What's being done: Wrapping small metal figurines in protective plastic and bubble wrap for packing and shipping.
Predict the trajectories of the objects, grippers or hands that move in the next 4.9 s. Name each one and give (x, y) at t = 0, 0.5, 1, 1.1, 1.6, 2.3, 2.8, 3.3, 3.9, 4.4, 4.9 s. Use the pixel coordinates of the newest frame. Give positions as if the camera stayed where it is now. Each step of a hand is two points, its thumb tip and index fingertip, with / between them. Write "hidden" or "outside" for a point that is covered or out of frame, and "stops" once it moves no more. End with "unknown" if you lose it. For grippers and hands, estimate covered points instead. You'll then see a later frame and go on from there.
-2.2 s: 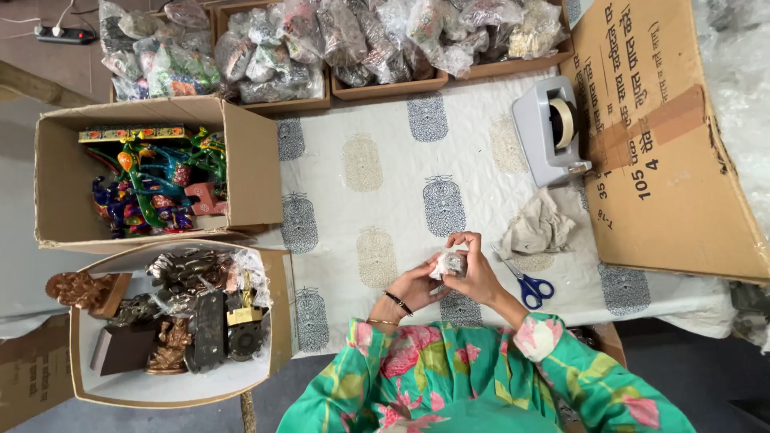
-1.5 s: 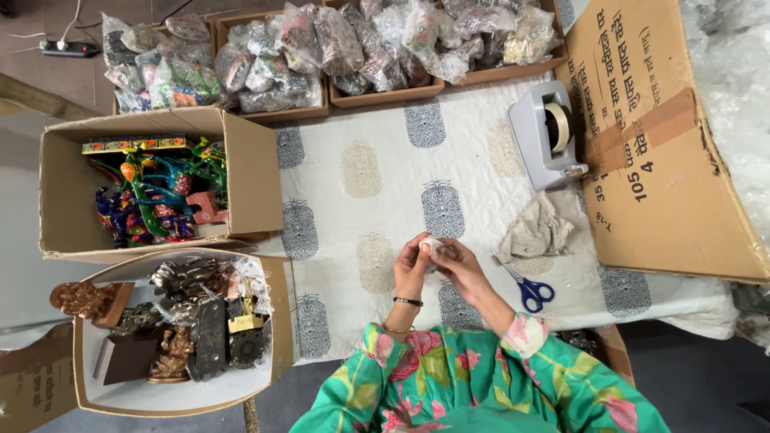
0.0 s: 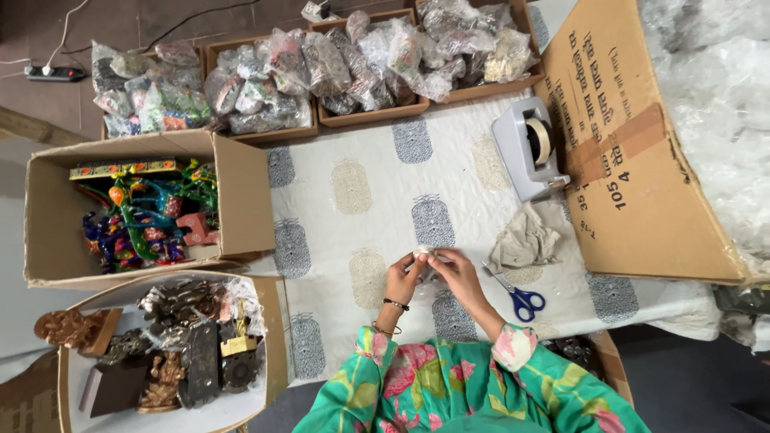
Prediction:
small plastic-wrapped figurine: (427, 263) (406, 252) (408, 250) (407, 250) (405, 251) (405, 247) (407, 244) (407, 246) (404, 245) (404, 247) (408, 240)
strip of clear tape: hidden hidden (571, 176) (571, 174) (564, 186) (565, 218) (414, 238) (409, 234) (405, 234) (406, 237) hidden
left hand: (423, 256)/(426, 256) (402, 241)/(408, 238) (404, 241)/(411, 239) (403, 242)/(411, 239) (399, 240)/(407, 244) (398, 236)/(404, 239) (403, 236)/(407, 235) (403, 238)/(406, 236) (400, 236)/(407, 237) (396, 234)/(405, 239) (400, 229)/(406, 235)
right hand: (432, 258)/(433, 252) (560, 179)/(574, 170) (563, 171)/(567, 171) (564, 167)/(568, 166) (564, 186)/(578, 184) (564, 215)/(574, 212) (419, 239)/(425, 236) (411, 235)/(419, 235) (404, 234)/(419, 237) (408, 235)/(420, 232) (436, 225)/(435, 233)

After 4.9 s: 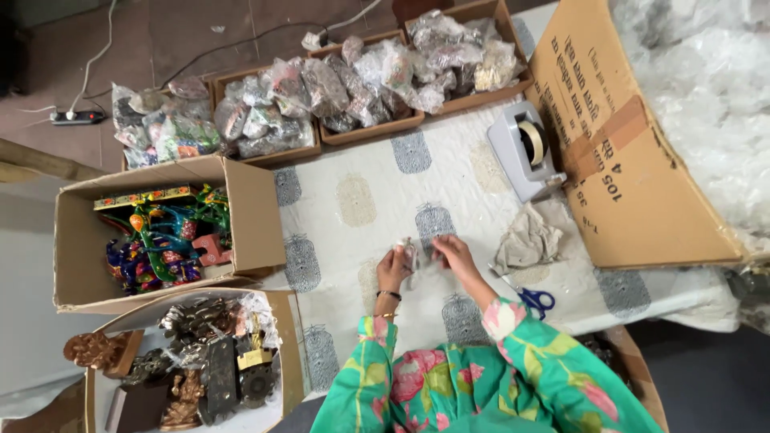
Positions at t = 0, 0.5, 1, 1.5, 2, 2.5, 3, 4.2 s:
small plastic-wrapped figurine: (408, 256) (420, 249) (397, 245) (227, 132) (214, 125) stops
beige wiping cloth: (527, 242) (527, 242) (527, 242) (527, 242) (527, 242) (527, 242) (529, 244) (422, 276)
left hand: (399, 246)/(407, 251) (409, 273)/(403, 253) (403, 261)/(397, 252) (241, 144)/(217, 144) (198, 144)/(189, 139) (456, 325)/(429, 277) (446, 329)/(430, 282) (412, 343)/(411, 331)
right hand: (434, 240)/(434, 248) (428, 251)/(427, 234) (418, 246)/(417, 232) (418, 242)/(421, 237) (417, 246)/(421, 242) (428, 242)/(431, 237) (514, 257)/(528, 237) (421, 283)/(415, 272)

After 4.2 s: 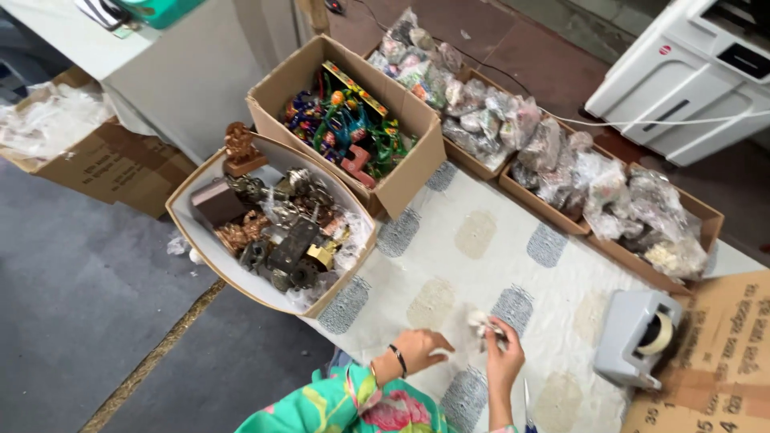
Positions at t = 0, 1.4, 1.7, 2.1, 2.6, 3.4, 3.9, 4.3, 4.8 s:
beige wiping cloth: (484, 325) (493, 306) (492, 306) (489, 305) (484, 306) (481, 304) (485, 306) stops
shiny metal animal figurine: (307, 200) (307, 200) (307, 200) (307, 200) (307, 200) (315, 186) (278, 203) (276, 202) (279, 239)
copper deity figurine with round base: (242, 233) (269, 220) (259, 215) (250, 226) stops
dark metal ornament with rectangular base: (289, 249) (289, 249) (289, 249) (312, 222) (292, 236) stops
left hand: (445, 360)/(452, 351) (273, 238)/(271, 224) (252, 201)/(240, 193) (312, 223)/(299, 194) (221, 196)/(206, 182) (313, 187)/(310, 174) (235, 189)/(229, 180) (293, 214)/(264, 188) (298, 245)/(272, 225)
right hand: (487, 329)/(491, 317) (487, 316)/(489, 306) (485, 314)/(488, 305) (483, 315)/(486, 306) (478, 314)/(481, 305) (476, 314)/(479, 303) (478, 315)/(481, 305) (479, 317)/(483, 306) (476, 322)/(482, 312)

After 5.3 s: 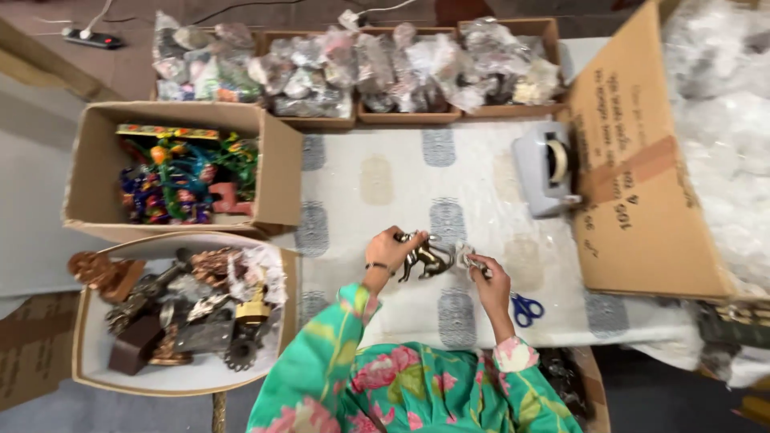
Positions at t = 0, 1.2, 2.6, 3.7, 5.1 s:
beige wiping cloth: (469, 259) hidden hidden (448, 252) (434, 238)
shiny metal animal figurine: (425, 255) (446, 243) (446, 243) (446, 243) (439, 255)
left hand: (425, 235)/(402, 240) (384, 264)/(397, 275) (390, 262)/(403, 272) (386, 260)/(400, 268) (421, 250)/(421, 242)
right hand: (472, 268)/(471, 255) (475, 360)/(487, 363) (507, 416)/(511, 411) (434, 259)/(446, 257) (452, 256)/(441, 243)

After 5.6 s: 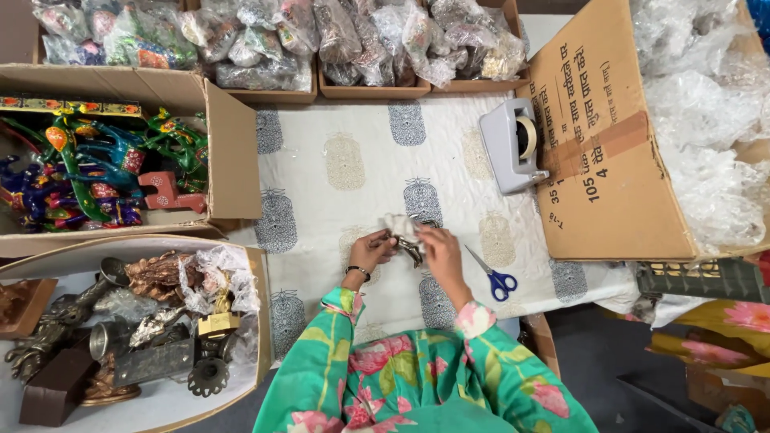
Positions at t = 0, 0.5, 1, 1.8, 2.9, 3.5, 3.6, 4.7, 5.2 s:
beige wiping cloth: (401, 226) (415, 228) (426, 224) (391, 230) (404, 216) (432, 215) (437, 217) (417, 221) (418, 248)
right hand: (425, 244)/(416, 233) (431, 238)/(420, 228) (443, 236)/(438, 226) (403, 246)/(406, 227) (401, 256)/(407, 221) (427, 232)/(427, 224) (429, 232)/(429, 226) (408, 248)/(420, 226) (423, 261)/(416, 248)

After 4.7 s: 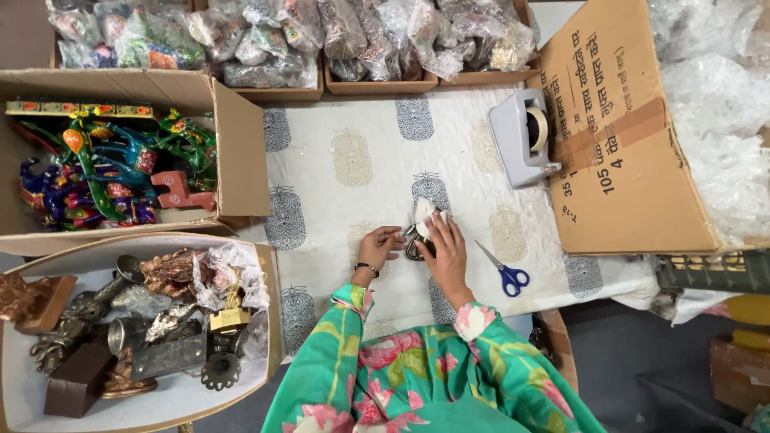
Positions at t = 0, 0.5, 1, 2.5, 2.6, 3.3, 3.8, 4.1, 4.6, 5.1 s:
beige wiping cloth: (425, 215) (426, 242) (430, 235) (435, 229) (437, 230) (441, 209) (491, 232) (453, 213) (445, 219) (458, 249)
shiny metal animal figurine: (417, 242) (424, 227) (425, 227) (420, 242) (421, 243) (435, 231) (458, 230) (441, 230) (423, 234) (423, 234)
left hand: (397, 234)/(400, 229) (395, 233)/(399, 229) (394, 231)/(399, 229) (392, 233)/(398, 230) (392, 232)/(397, 230) (392, 232)/(399, 230) (396, 232)/(401, 231) (394, 232)/(400, 232) (380, 222)/(391, 240) (394, 224)/(391, 218)
right hand: (416, 242)/(428, 220) (431, 255)/(424, 242) (418, 266)/(412, 256) (442, 243)/(434, 229) (440, 249)/(433, 234) (439, 224)/(444, 216) (488, 234)/(491, 232) (460, 224)/(464, 215) (452, 228)/(449, 216) (456, 269)/(460, 258)

